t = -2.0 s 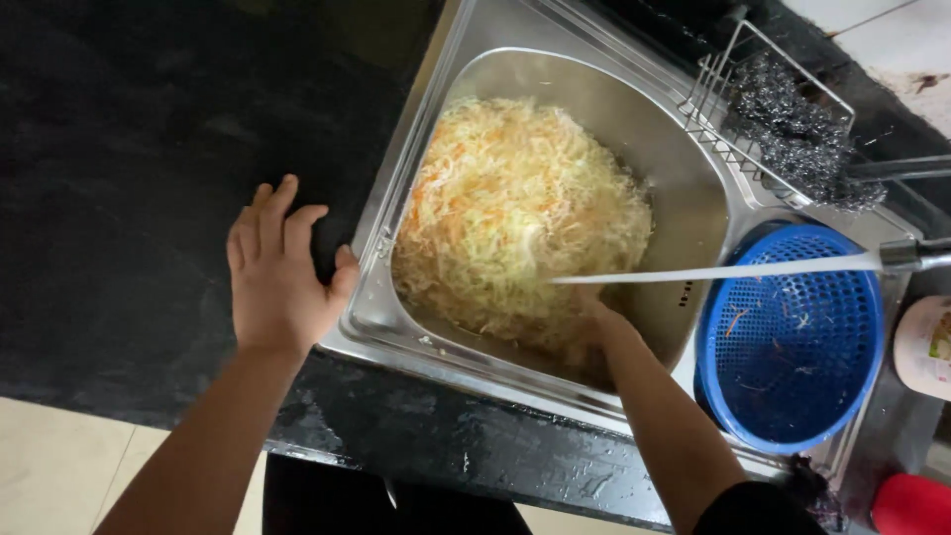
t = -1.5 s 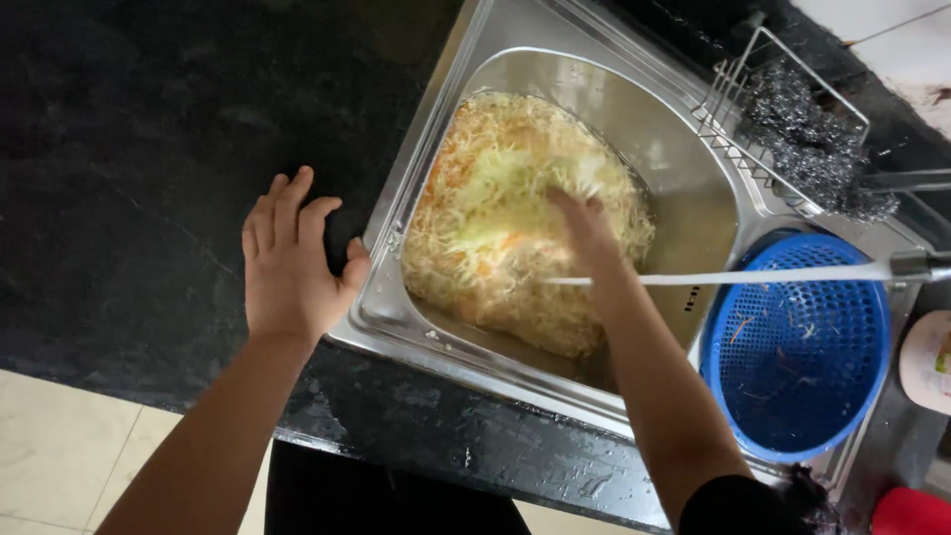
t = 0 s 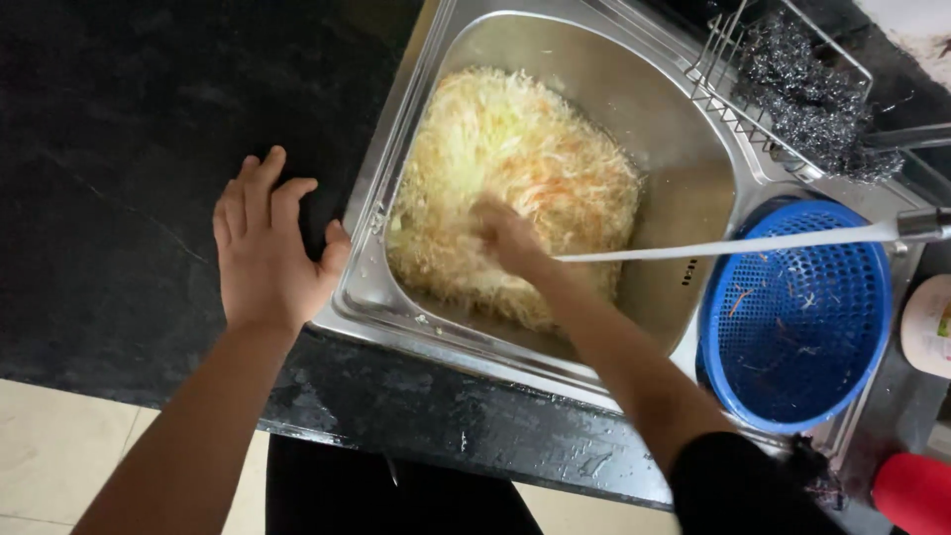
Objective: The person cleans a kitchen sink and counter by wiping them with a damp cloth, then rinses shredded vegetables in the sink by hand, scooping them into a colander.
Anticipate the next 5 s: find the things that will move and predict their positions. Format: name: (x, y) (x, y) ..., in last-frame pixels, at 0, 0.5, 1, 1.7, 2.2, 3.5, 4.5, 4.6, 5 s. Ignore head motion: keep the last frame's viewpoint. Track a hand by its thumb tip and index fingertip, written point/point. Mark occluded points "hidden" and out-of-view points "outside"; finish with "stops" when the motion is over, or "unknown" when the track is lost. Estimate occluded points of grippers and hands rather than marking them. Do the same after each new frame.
handful of shredded vegetables: hidden hidden hidden hidden hidden (521, 254) (747, 311) stops
left hand: (331, 224)/(302, 182) (332, 225)/(304, 184) (333, 227)/(305, 187) (333, 226)/(306, 187) (329, 224)/(302, 182) (333, 227)/(306, 185) (287, 229)/(270, 197) (289, 231)/(274, 198) (315, 233)/(287, 195)
right hand: (478, 233)/(466, 217) (514, 194)/(534, 186) (473, 222)/(483, 190) (515, 242)/(521, 221) (506, 249)/(512, 224) (538, 233)/(511, 236) (760, 280)/(771, 277) (753, 281)/(778, 271) (658, 293)/(670, 273)

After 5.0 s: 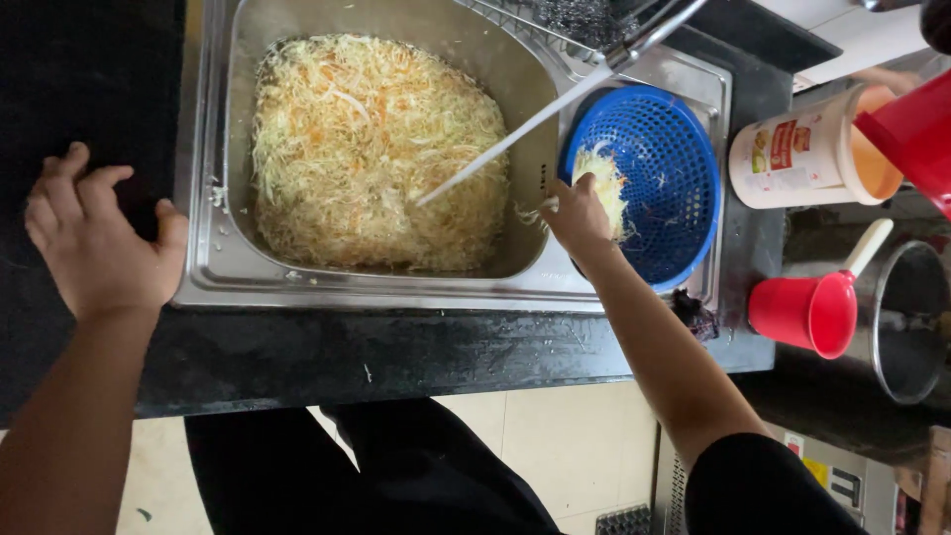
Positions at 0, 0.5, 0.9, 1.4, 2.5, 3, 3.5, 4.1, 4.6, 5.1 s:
mass of shredded cabbage and carrot: (377, 155) (377, 155) (377, 155) (377, 155) (377, 155) (377, 155) (377, 155) (401, 161) (396, 158) (423, 155)
right hand: (542, 212)/(549, 191) (466, 117)/(467, 117) (480, 89)/(475, 100) (503, 209)/(502, 192) (500, 127)/(474, 143) (619, 50)/(615, 44) (623, 44)/(613, 54) (503, 206)/(503, 219) (439, 198)/(418, 224) (372, 176)/(347, 200)

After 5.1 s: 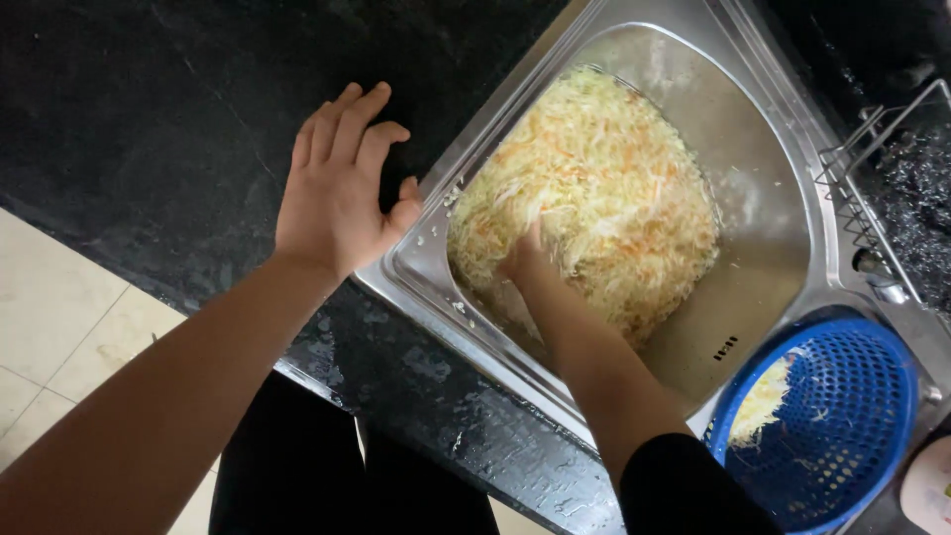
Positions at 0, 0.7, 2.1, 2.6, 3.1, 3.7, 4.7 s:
mass of shredded cabbage and carrot: (587, 205) (549, 176) (549, 176) (549, 176) (558, 215) (566, 207) (571, 190)
handful of shredded vegetables: hidden (632, 242) (769, 386) (769, 386) (769, 386) (769, 386) hidden
left hand: (407, 180)/(394, 129) (412, 174)/(403, 125) (357, 141)/(363, 102) (385, 158)/(372, 116) (404, 166)/(386, 119) (401, 173)/(390, 124) (397, 155)/(379, 115)
right hand: (532, 195)/(491, 199) (674, 235)/(628, 201) (833, 414)/(816, 401) (652, 283)/(654, 252) (598, 260)/(562, 279) (500, 203)/(473, 203) (779, 394)/(761, 343)

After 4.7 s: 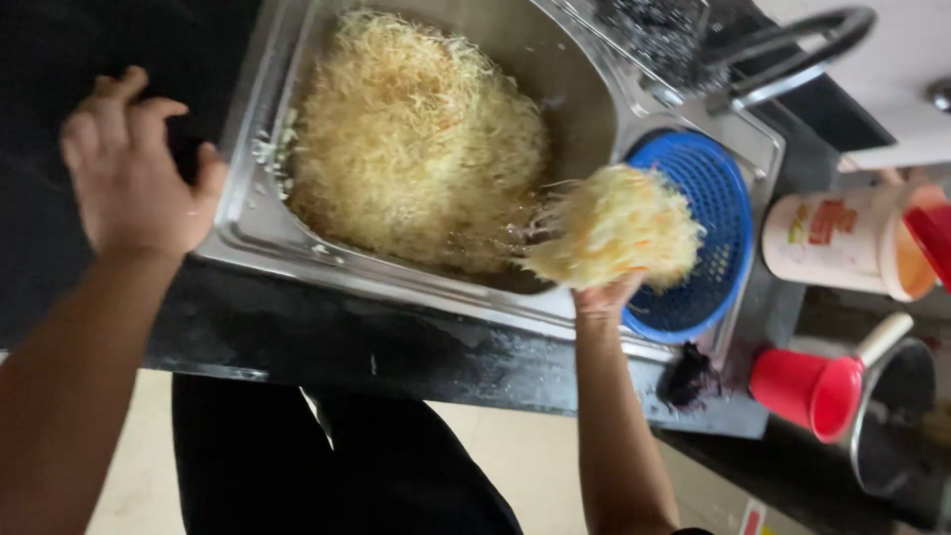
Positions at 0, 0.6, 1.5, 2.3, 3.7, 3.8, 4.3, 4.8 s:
mass of shredded cabbage and carrot: (413, 141) (413, 141) (413, 141) (432, 139) (438, 141) (430, 137) (443, 129) (455, 129)
handful of shredded vegetables: (617, 227) (695, 268) (651, 252) stops
left hand: (200, 151)/(165, 120) (172, 150)/(150, 114) (205, 148)/(170, 111) (204, 142)/(174, 101) (222, 148)/(192, 113) stops
right hand: (659, 240)/(628, 203) (760, 262)/(731, 244) (485, 253)/(504, 252) (344, 161)/(345, 151) (392, 246)/(372, 240) (421, 220)/(408, 214) (348, 225)/(307, 192) (395, 245)/(383, 194)

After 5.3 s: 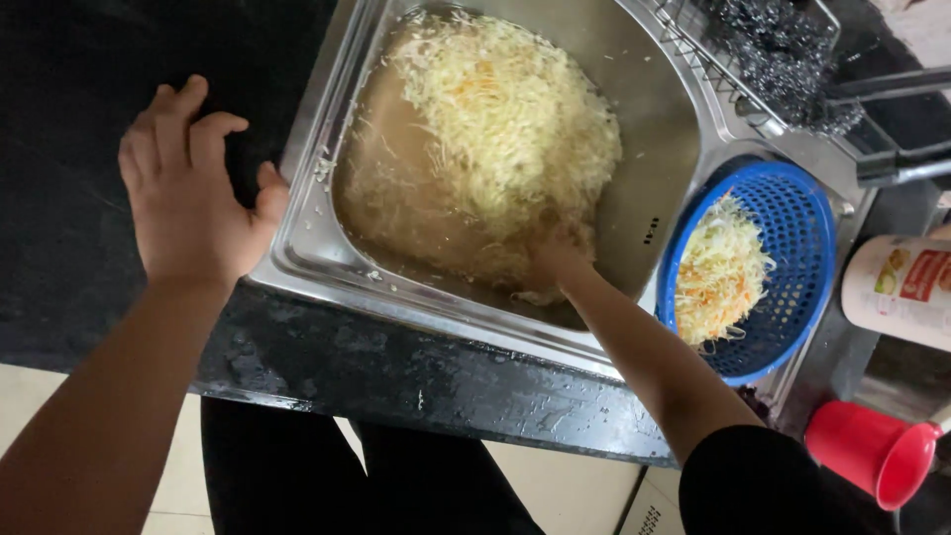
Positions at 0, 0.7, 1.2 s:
handful of shredded vegetables: hidden (690, 205) (763, 228)
left hand: (262, 173)/(225, 130) (227, 176)/(207, 139) (230, 179)/(207, 139)
right hand: (527, 274)/(526, 235) (705, 189)/(693, 166) (813, 209)/(818, 202)

